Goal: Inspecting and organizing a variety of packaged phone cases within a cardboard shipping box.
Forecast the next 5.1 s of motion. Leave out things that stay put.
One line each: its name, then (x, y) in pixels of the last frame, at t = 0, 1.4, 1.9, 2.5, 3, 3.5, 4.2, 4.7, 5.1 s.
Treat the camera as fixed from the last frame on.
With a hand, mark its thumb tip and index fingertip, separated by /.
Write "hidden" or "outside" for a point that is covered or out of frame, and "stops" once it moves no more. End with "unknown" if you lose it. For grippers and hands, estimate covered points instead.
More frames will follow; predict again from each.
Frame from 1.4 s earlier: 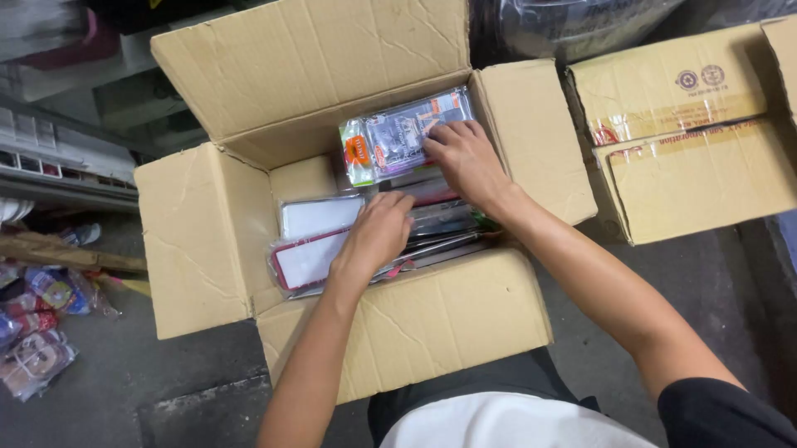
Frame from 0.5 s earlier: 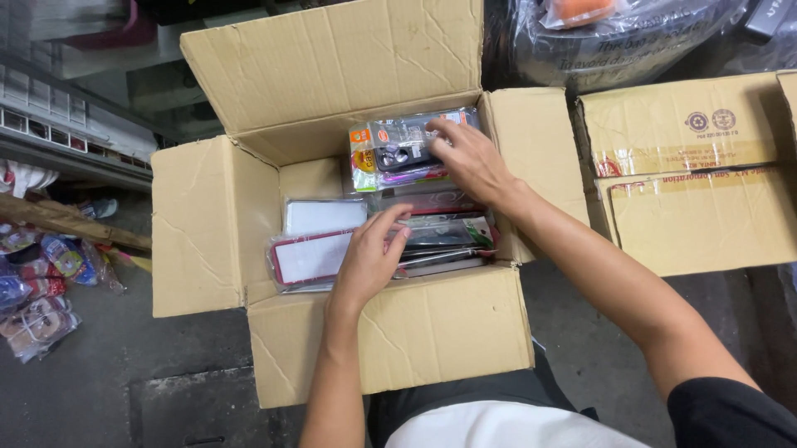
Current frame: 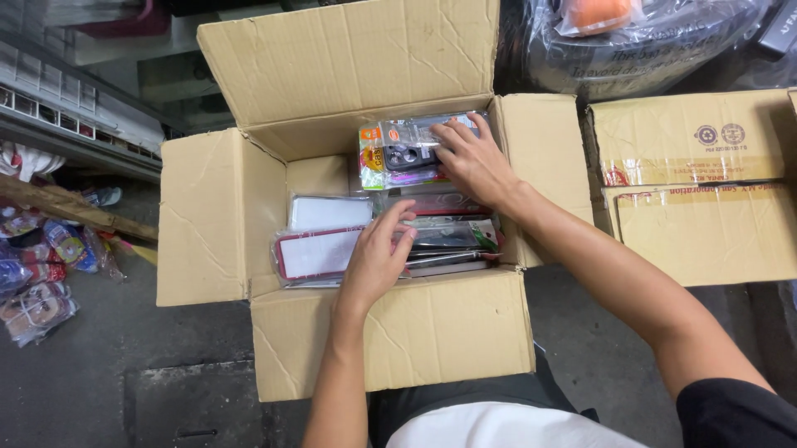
black phone case with three lens holes: (421, 154) (513, 123) (512, 140) (509, 149) (515, 148) (535, 150) (519, 180) (527, 181) (535, 174)
clear plastic sleeve with pink hang tab: (426, 134) (553, 81) (546, 113) (543, 123) (547, 124) (568, 128) (540, 143) (546, 141) (555, 139)
white foam insert: hidden hidden hidden (453, 199) (445, 194) (427, 160) (519, 176) (525, 180) (535, 174)
left hand: (413, 232)/(412, 201) (421, 209)/(430, 192) (428, 204)/(433, 193) (423, 212)/(429, 204) (428, 196)/(427, 190) (412, 188)/(402, 158) (495, 207)/(493, 163) (516, 213)/(506, 174) (534, 217)/(506, 173)
right hand: (445, 169)/(442, 153) (541, 145)/(540, 130) (542, 161)/(540, 148) (541, 169)/(537, 157) (543, 167)/(541, 158) (566, 167)/(562, 162) (549, 194)/(539, 186) (555, 190)/(547, 181) (566, 182)/(552, 175)

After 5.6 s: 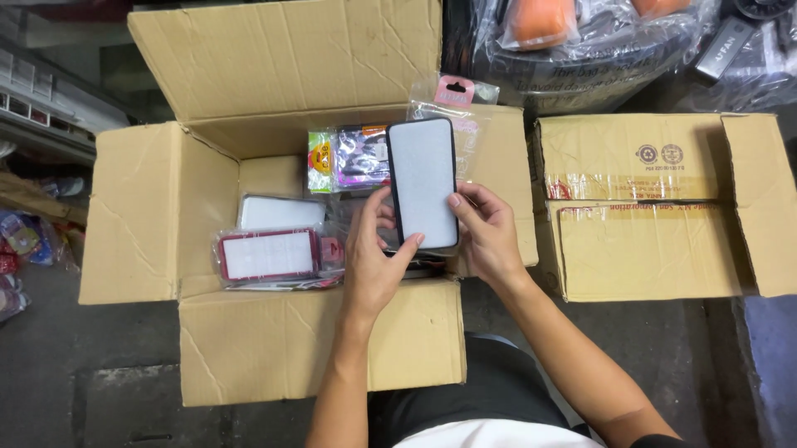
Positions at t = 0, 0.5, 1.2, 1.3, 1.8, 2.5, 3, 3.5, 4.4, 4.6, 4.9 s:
black phone case with three lens holes: (423, 184) (391, 196) (397, 188) (404, 182) (389, 181) (371, 231) stops
clear plastic sleeve with pink hang tab: (451, 147) (407, 158) (426, 160) (433, 153) (448, 164) (465, 164) (485, 154) (499, 159) (438, 200) (439, 213) (432, 228)
white foam insert: (423, 184) (391, 196) (397, 188) (404, 182) (389, 181) (371, 231) stops
left hand: (420, 238)/(388, 188) (388, 160)/(367, 147) (381, 173)/(360, 143) (398, 198)/(370, 159) (394, 222)/(378, 194) (357, 235)/(355, 210) (363, 206)/(360, 200) (417, 226)/(416, 225) (376, 214)/(377, 213) (378, 219)/(379, 218) (382, 230)/(382, 229)
right hand: (455, 200)/(450, 188) (427, 213)/(427, 202) (434, 205)/(432, 194) (441, 201)/(439, 188) (447, 205)/(447, 185) (462, 213)/(469, 181) (447, 226)/(483, 170) (437, 227)/(483, 175) (436, 254)/(441, 242) (433, 252)/(445, 220) (420, 271)/(411, 182)

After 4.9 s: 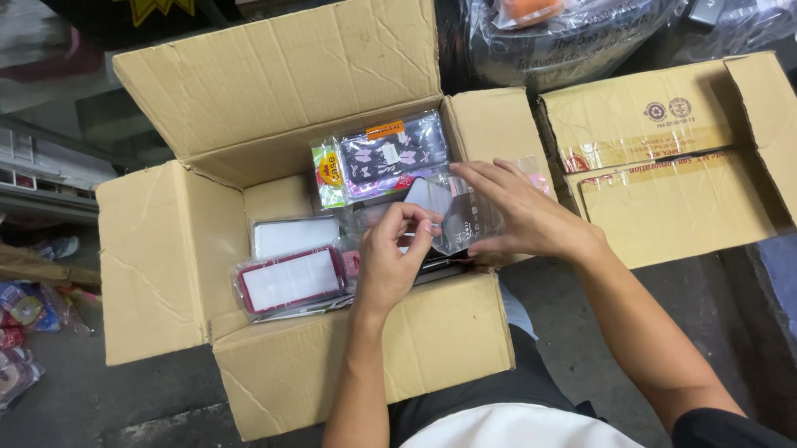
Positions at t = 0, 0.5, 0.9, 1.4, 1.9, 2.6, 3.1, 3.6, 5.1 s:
black phone case with three lens holes: (421, 224) (421, 224) (421, 224) (421, 224) (421, 224) (421, 224) (421, 224) (415, 227) (364, 196)
clear plastic sleeve with pink hang tab: (479, 209) (472, 210) (461, 209) (464, 201) (472, 194) (451, 198) (460, 191) (474, 186) (472, 198)
white foam insert: (421, 224) (421, 224) (421, 224) (421, 224) (421, 224) (421, 224) (421, 224) (415, 227) (364, 196)
left hand: (428, 221)/(428, 220) (407, 224)/(406, 223) (389, 217)/(388, 218) (408, 213)/(402, 203) (408, 214)/(408, 204) (407, 224)/(399, 214) (387, 213)/(383, 200) (406, 254)/(379, 227) (355, 259)/(322, 208)
right hand: (472, 255)/(453, 166) (467, 249)/(448, 172) (463, 235)/(445, 174) (462, 229)/(444, 168) (452, 227)/(443, 161) (459, 232)/(456, 162) (479, 226)/(469, 158) (490, 230)/(490, 155) (499, 240)/(490, 168)

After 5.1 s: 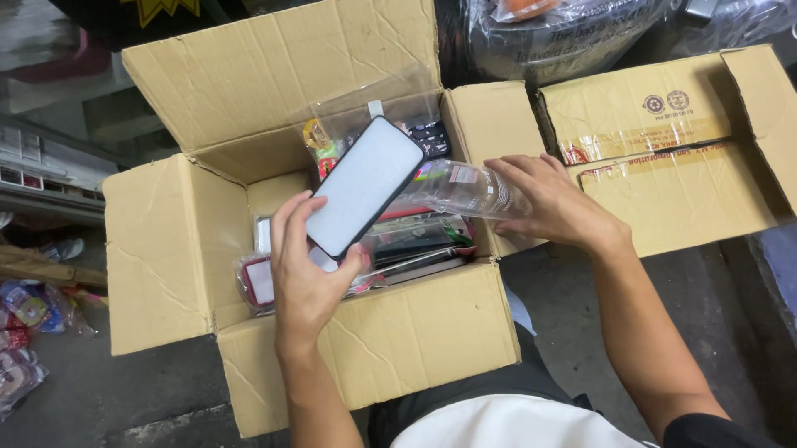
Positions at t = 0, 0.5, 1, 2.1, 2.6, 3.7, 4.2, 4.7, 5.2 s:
black phone case with three lens holes: (364, 187) (376, 212) (374, 234) (414, 223) (424, 197) (433, 212) (430, 221) (435, 241) (439, 242)
clear plastic sleeve with pink hang tab: (471, 190) (479, 196) (478, 200) (455, 211) (440, 197) (435, 211) (434, 220) (439, 241) (443, 241)
white foam insert: (364, 187) (376, 212) (374, 234) (414, 223) (424, 197) (430, 212) (430, 221) (435, 241) (439, 242)
left hand: (355, 250)/(322, 199) (361, 266)/(350, 216) (353, 284)/(353, 233) (384, 267)/(369, 196) (372, 238)/(361, 214) (393, 230)/(357, 212) (381, 215)/(352, 188) (387, 213)/(375, 196) (400, 205)/(393, 201)
right hand: (499, 233)/(489, 161) (499, 236)/(483, 161) (493, 228)/(474, 161) (461, 248)/(441, 177) (458, 232)/(455, 158) (417, 251)/(430, 168) (444, 210)/(443, 174) stops

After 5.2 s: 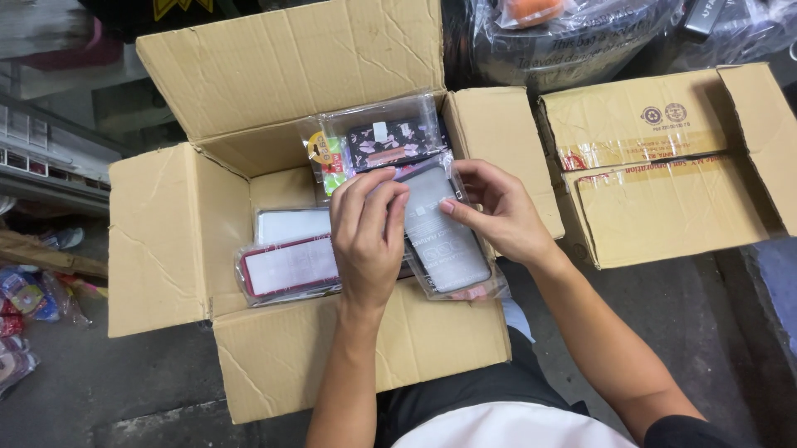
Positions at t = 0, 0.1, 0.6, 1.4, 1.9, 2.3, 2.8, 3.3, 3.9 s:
black phone case with three lens holes: (441, 229) (442, 233) (435, 234) (426, 222) (425, 219) (390, 191) (363, 218) (342, 239) (293, 262)
clear plastic sleeve with pink hang tab: (445, 231) (446, 235) (436, 244) (425, 229) (424, 225) (391, 197) (371, 219) (355, 236) (306, 260)
white foam insert: (441, 229) (442, 233) (436, 234) (427, 223) (427, 220) (391, 192) (365, 220) (343, 240) (294, 263)
left hand: (405, 193)/(398, 188) (408, 194)/(403, 188) (413, 200)/(410, 192) (390, 185)/(373, 159) (416, 179)/(376, 142) (350, 163)/(316, 133) (313, 196)/(275, 129) (332, 228)/(336, 214) (272, 246)/(289, 234)
right hand: (446, 207)/(444, 171) (444, 208)/(444, 174) (441, 195)/(443, 177) (433, 182)/(433, 165) (436, 176)/(436, 158) (415, 196)/(411, 165) (415, 227)/(404, 199) (396, 224)/(386, 184) (411, 223)/(407, 202)

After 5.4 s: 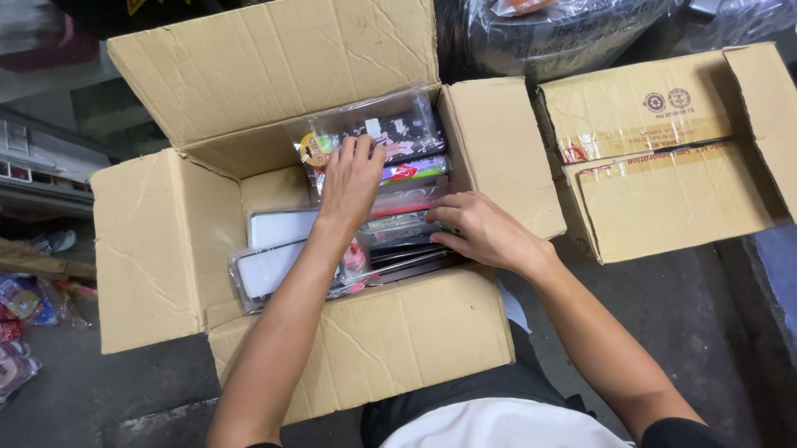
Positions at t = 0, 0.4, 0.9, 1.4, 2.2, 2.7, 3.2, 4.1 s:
black butterfly phone case with yellow-label packet: (391, 136) (397, 132) (387, 120) (408, 105) (543, 131) (564, 130) (508, 139) (421, 146)
left hand: (370, 170)/(378, 153) (375, 166)/(380, 154) (377, 139)/(375, 127) (379, 131)/(377, 129) (466, 183)/(453, 161) (472, 180)/(448, 139) (397, 160)/(374, 144) (344, 168)/(345, 158)
right hand: (436, 239)/(431, 220) (445, 235)/(440, 217) (452, 233)/(449, 219) (468, 229)/(463, 218) (506, 175)/(503, 150) (512, 175)/(509, 134) (489, 163)/(483, 138) (441, 167)/(443, 142)

